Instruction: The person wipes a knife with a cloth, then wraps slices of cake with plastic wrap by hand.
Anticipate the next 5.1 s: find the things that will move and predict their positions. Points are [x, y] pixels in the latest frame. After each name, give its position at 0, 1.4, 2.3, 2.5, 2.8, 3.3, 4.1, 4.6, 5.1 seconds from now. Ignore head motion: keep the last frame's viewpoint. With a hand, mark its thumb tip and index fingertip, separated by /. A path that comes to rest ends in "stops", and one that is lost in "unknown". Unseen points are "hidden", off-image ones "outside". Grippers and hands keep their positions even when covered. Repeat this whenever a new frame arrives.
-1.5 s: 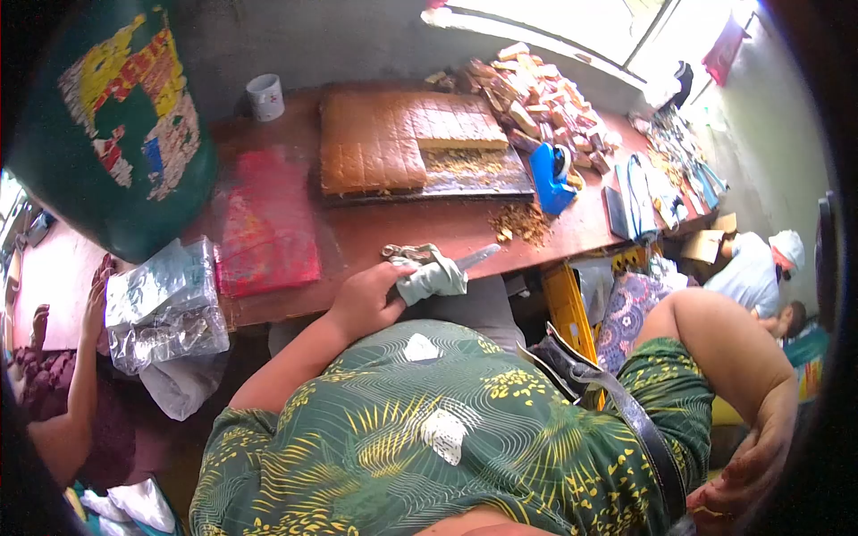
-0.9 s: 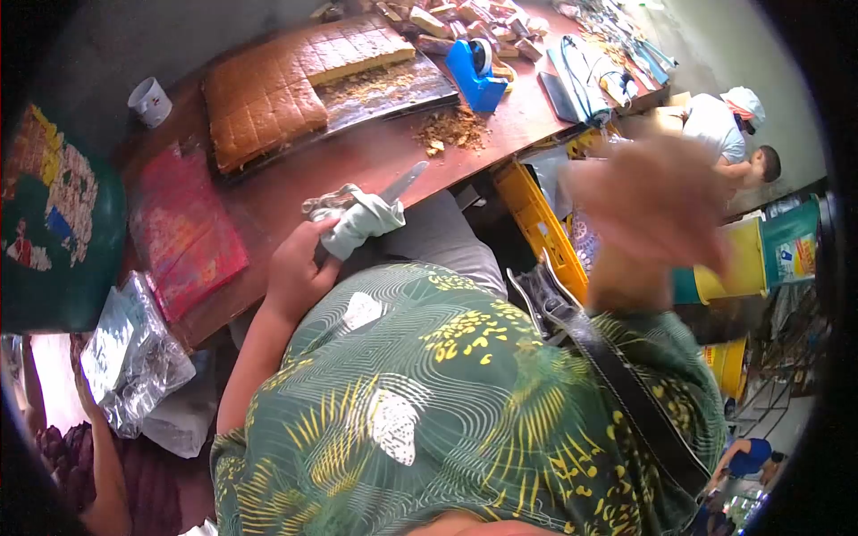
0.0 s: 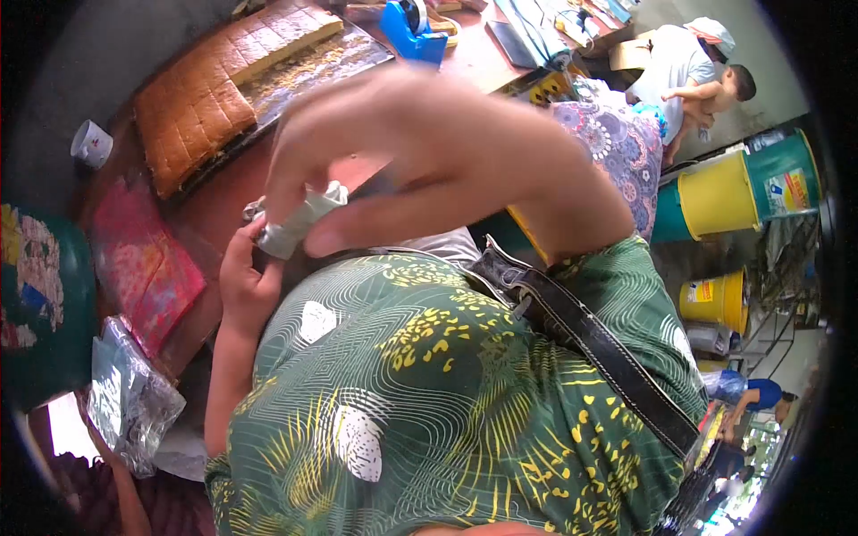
pale green cloth: [298, 221] [232, 201] stops
black and cream handbag: [507, 275] [489, 240] [477, 226] [478, 228] [503, 234] [492, 225] [479, 238] [475, 223] [476, 211]
left hand: [279, 251]/[268, 218] [522, 143]/[507, 147] [443, 108]/[438, 125] [437, 105]/[430, 114] [479, 235]/[510, 198] [455, 241]/[465, 229] [439, 268]/[453, 263] [436, 265]/[446, 260] [444, 236]/[456, 223]
right hand: [323, 256]/[293, 216] outside/[400, 3] [488, 206]/[482, 211] [499, 212]/[493, 224] [496, 201]/[487, 216] [487, 199]/[487, 199] [482, 216]/[486, 210] [485, 190]/[489, 187] [495, 189]/[489, 180]

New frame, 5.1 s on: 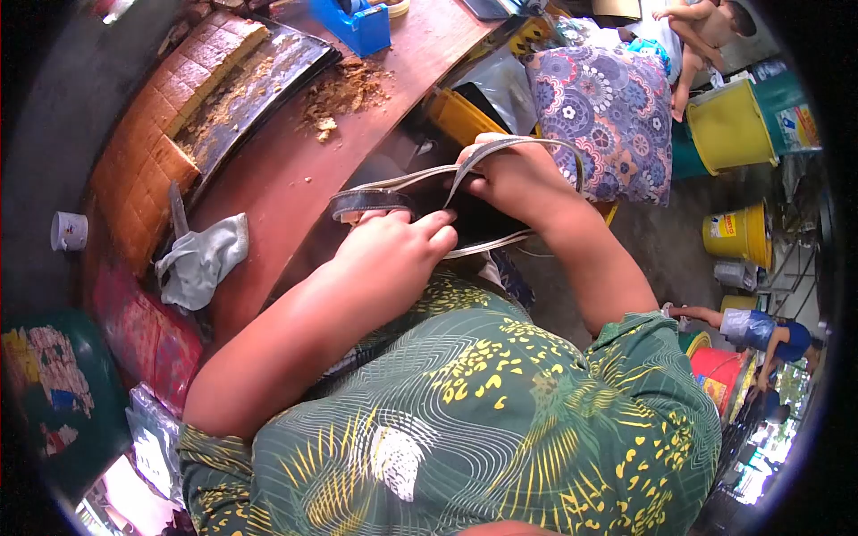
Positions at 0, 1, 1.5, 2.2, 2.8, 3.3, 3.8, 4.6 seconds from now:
black and cream handbag: [459, 214] [487, 150] [518, 143] [531, 152] [563, 127] [541, 120] [585, 91] [647, 84]
left hand: [420, 261]/[433, 240] [454, 195]/[461, 183] [488, 187]/[485, 179] [505, 200]/[500, 190] [423, 239]/[448, 209] [218, 285]/[212, 273] [208, 305]/[204, 298] [202, 302]/[199, 293]
right hand: [478, 181]/[469, 171] [502, 118]/[507, 103] [531, 114]/[547, 96] [548, 125]/[560, 102] [584, 119]/[594, 119] [564, 126]/[574, 126] [606, 94]/[620, 91] [641, 92]/[639, 109]

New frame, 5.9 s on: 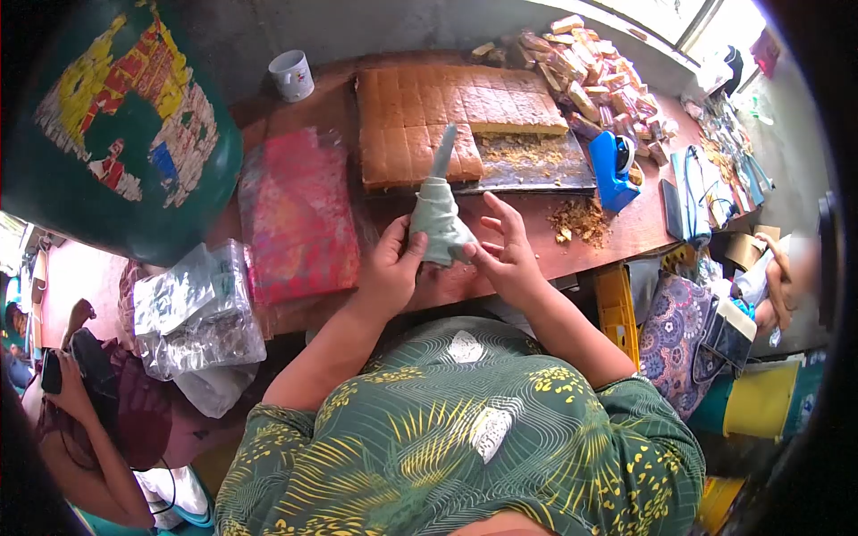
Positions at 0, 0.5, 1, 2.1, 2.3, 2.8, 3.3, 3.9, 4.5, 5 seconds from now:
black-handled knife: [433, 188] [456, 197] [463, 215] [492, 187] [493, 189] [489, 199] [477, 196] [475, 192] [470, 197] [465, 199]
pale green cloth: [440, 224] [458, 224] [509, 161] [481, 211] [491, 209] [490, 202] [508, 215] [478, 222] [471, 215] [465, 209]
left hand: [425, 235]/[431, 217] [436, 251]/[429, 221] [448, 262]/[426, 222] [487, 241]/[484, 197] [487, 243]/[485, 210] [487, 247]/[481, 218] [466, 235]/[485, 231] [467, 241]/[473, 234] [468, 249]/[467, 238] [460, 245]/[460, 232]
right hand: [464, 247]/[482, 199] [479, 223]/[490, 211] [545, 126]/[548, 129] [499, 204]/[499, 194] [506, 197]/[499, 189] [507, 188]/[501, 184] [535, 189]/[515, 188] [489, 208]/[492, 198] [487, 201]/[486, 198] [478, 192]/[479, 187]

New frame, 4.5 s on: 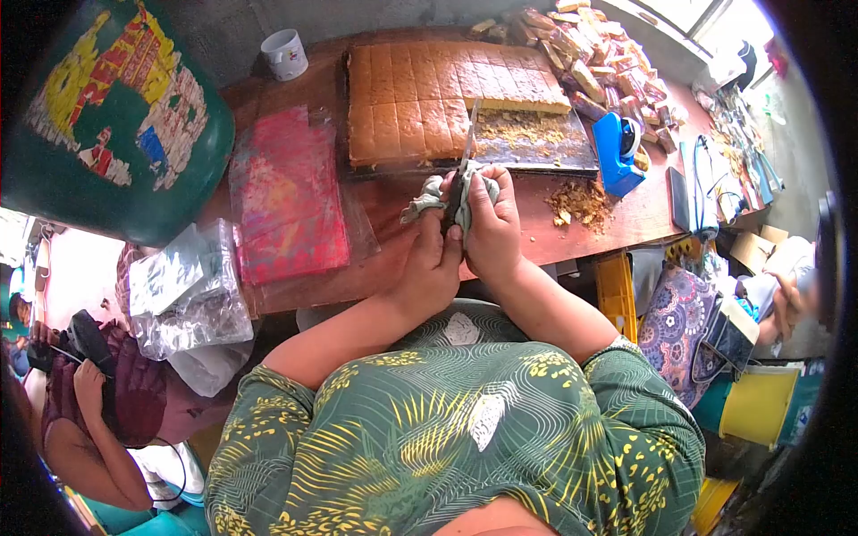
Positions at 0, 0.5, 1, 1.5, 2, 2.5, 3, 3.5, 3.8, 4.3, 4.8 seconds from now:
black-handled knife: [460, 174] [453, 177] [453, 179] [437, 172] [439, 172] [439, 179] [437, 174] [452, 186] [459, 193] [441, 188] [445, 186]
pale green cloth: [460, 193] [455, 187] [453, 189] [486, 202] [474, 201] [455, 212] [470, 230] [472, 233] [464, 222] [455, 208] [457, 207]
left hand: [456, 229]/[455, 218] [446, 224]/[447, 210] [451, 223]/[450, 202] [422, 214]/[451, 205] [436, 220]/[443, 206] [441, 226]/[434, 210] [432, 219]/[447, 224] [438, 221]/[461, 220] [453, 234]/[461, 214] [442, 228]/[440, 206] [445, 229]/[440, 206]
right hand: [475, 178]/[474, 175] [467, 169]/[468, 164] [465, 166]/[457, 157] [513, 166]/[501, 160] [501, 187]/[471, 160] [459, 226]/[457, 187] [496, 220]/[481, 201] [467, 210]/[464, 188] [460, 202]/[444, 192] [460, 191]/[435, 186] [461, 180]/[436, 183]

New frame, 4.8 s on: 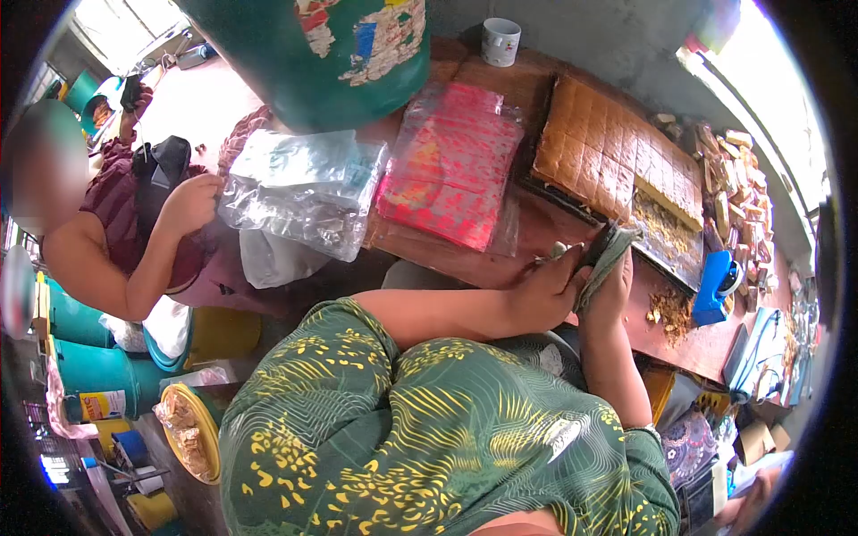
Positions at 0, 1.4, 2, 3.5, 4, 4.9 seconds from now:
black-handled knife: [602, 237] [588, 214] [591, 214] [600, 232] [597, 233] [588, 233]
left hand: [586, 271]/[587, 250] [564, 241]/[588, 266] [579, 277]/[592, 266] [575, 268]/[583, 261] [574, 252]/[587, 261] [564, 251]/[577, 263]
right hand: [621, 241]/[600, 231] [625, 242]/[596, 222] [611, 240]/[595, 243] [617, 236]/[603, 230] [637, 243]/[619, 221] [605, 241]/[585, 243]

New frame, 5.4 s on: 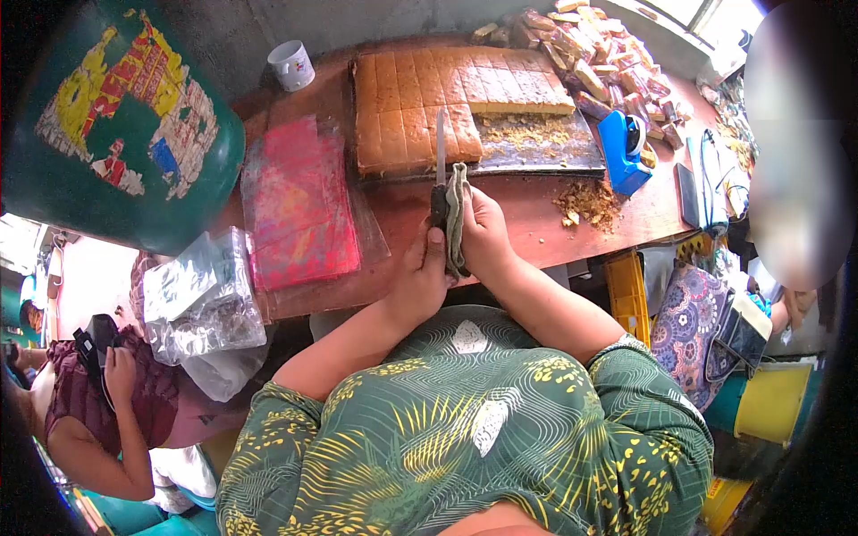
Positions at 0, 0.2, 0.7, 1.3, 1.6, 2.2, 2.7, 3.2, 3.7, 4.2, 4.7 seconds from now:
black-handled knife: [438, 194] [437, 194] [424, 191] [417, 190] [415, 189] [407, 188] [385, 187] [341, 158] [329, 91] [337, 85] [350, 76]
pale green cloth: [457, 217] [453, 218] [480, 217] [507, 217] [492, 229] [467, 235] [483, 227] [479, 231] [478, 232] [482, 228] [510, 204]
left hand: [433, 228]/[449, 213] [432, 225]/[450, 211] [404, 216]/[454, 222] [396, 216]/[452, 213] [391, 214]/[451, 210] [383, 211]/[441, 206] [378, 204]/[402, 202] [340, 151]/[357, 164] [304, 60]/[335, 79] [279, 38]/[313, 46] [443, 182]/[445, 151]
right hand: [454, 187]/[438, 206] [448, 188]/[432, 203] [480, 185]/[454, 191] [542, 178]/[482, 165] [496, 197]/[500, 162] [473, 256]/[465, 227] [483, 241]/[482, 218] [481, 247]/[479, 223] [483, 250]/[479, 223] [487, 247]/[483, 220] [504, 208]/[503, 187]

